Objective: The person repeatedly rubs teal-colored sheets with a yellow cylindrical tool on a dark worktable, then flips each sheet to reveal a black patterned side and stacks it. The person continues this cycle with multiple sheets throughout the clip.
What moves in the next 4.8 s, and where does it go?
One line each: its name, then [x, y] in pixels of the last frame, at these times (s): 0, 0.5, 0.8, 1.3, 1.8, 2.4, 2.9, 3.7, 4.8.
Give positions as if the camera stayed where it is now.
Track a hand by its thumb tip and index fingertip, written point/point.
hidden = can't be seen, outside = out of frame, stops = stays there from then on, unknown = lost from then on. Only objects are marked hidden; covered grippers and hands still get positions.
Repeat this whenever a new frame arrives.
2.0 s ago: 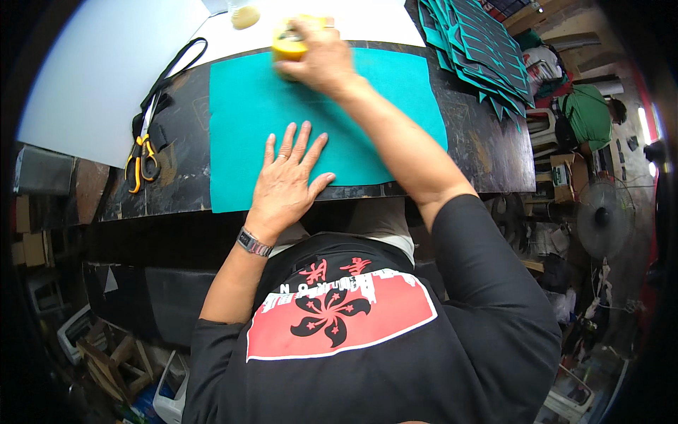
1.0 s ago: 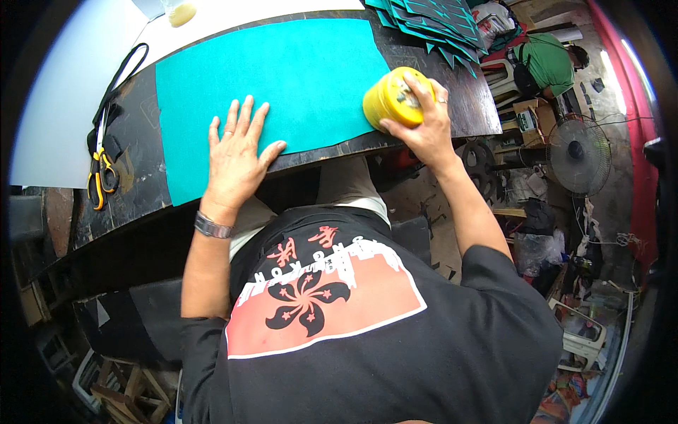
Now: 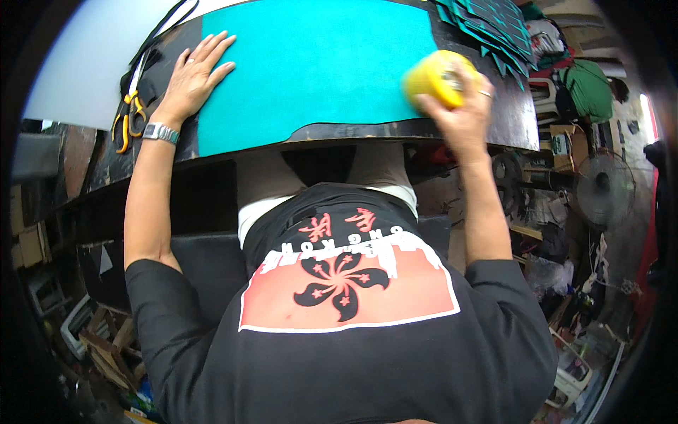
yellow cylindrical tool: [439, 82] [201, 120] [346, 53] [300, 26] outside [444, 85] [505, 108] [510, 110] [513, 112]
teal sheet with black patterned side: [318, 66] [321, 61] [313, 64] [316, 63] [316, 67] [317, 65] [335, 57] [299, 56] [299, 56]
left hand: [229, 68]/[231, 39] [230, 65]/[234, 36] [227, 63]/[231, 37] [294, 152]/[310, 114] [293, 152]/[297, 96] [287, 151]/[295, 96] [239, 106]/[250, 86] [296, 39]/outside [340, 98]/[343, 66]
right hand: [422, 98]/[451, 62] [215, 160]/[182, 113] [327, 89]/[340, 37] [289, 55]/[303, 9] [269, 6]/outside [430, 103]/[460, 67] [508, 100]/[542, 102] [512, 113]/[540, 125] [422, 22]/outside

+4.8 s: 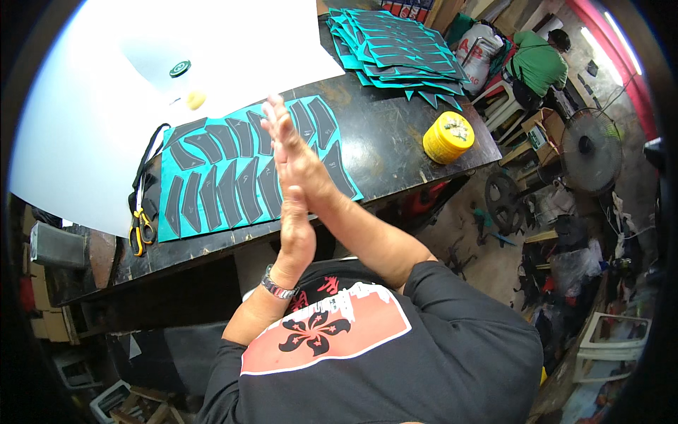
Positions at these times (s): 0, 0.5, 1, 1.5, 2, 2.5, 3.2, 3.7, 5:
left hand: [274, 196]/[279, 167] [173, 175]/[174, 155] [233, 204]/[223, 190] unknown
right hand: [290, 122]/[273, 97] [247, 299]/[211, 258] [324, 120]/[312, 138] [328, 125]/[331, 139] [322, 143]/[315, 100] [324, 141]/[327, 101] [360, 164]/[370, 140] [379, 162]/[386, 148] [372, 162]/[377, 151]

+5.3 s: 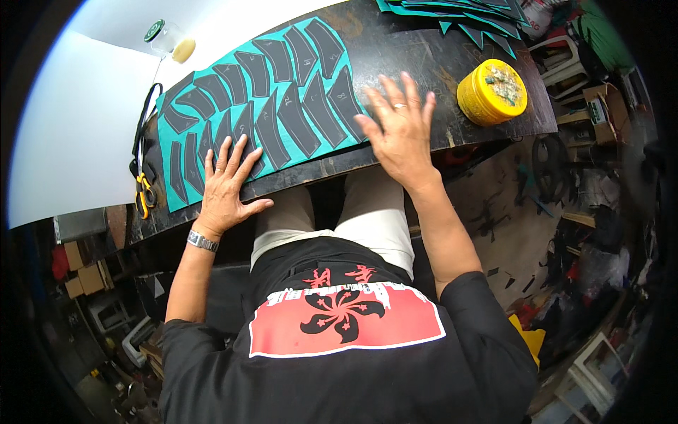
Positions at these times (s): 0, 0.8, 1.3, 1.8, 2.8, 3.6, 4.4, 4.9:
yellow cylindrical tool: [492, 92] [492, 92] [488, 85] [489, 83] [339, 185] [171, 93] [274, 52] [343, 179]
teal sheet with black patterned side: [260, 108] [260, 108] [264, 101] [281, 114] [289, 121] [265, 130] [270, 123] [289, 123]
left hand: [274, 202]/[260, 149] [364, 180]/[354, 117] [362, 183]/[365, 131] [253, 197]/[253, 180] [273, 172]/[260, 133] [284, 192]/[298, 159] [274, 185]/[286, 141] [283, 180]/[283, 140]
right hand: [358, 120]/[369, 91] [344, 68]/[364, 36] [473, 73]/[504, 42] [476, 78]/[505, 47] [324, 216]/[312, 168] [176, 108]/[160, 80] [272, 59]/[271, 19] [336, 207]/[318, 163]

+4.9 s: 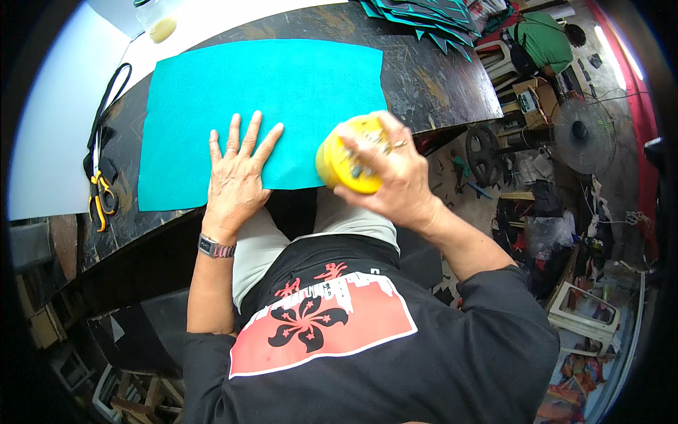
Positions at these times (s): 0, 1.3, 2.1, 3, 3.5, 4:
yellow cylindrical tool: [353, 157] [152, 84] [457, 76] [459, 81] [465, 81] [465, 81]
teal sheet with black patterned side: [265, 117] [271, 108] [259, 103] [274, 79] [270, 85] [279, 75]
left hand: [271, 171]/[278, 124] [282, 178]/[273, 133] [273, 156]/[284, 127] [235, 47]/[214, 19] [254, 100]/[226, 69] [250, 90]/[235, 66]
right hand: [346, 185]/[341, 136] [153, 114]/[152, 76] [438, 72]/[470, 50] [440, 70]/[479, 52] [287, 45]/[314, 9] [285, 64]/[316, 33]

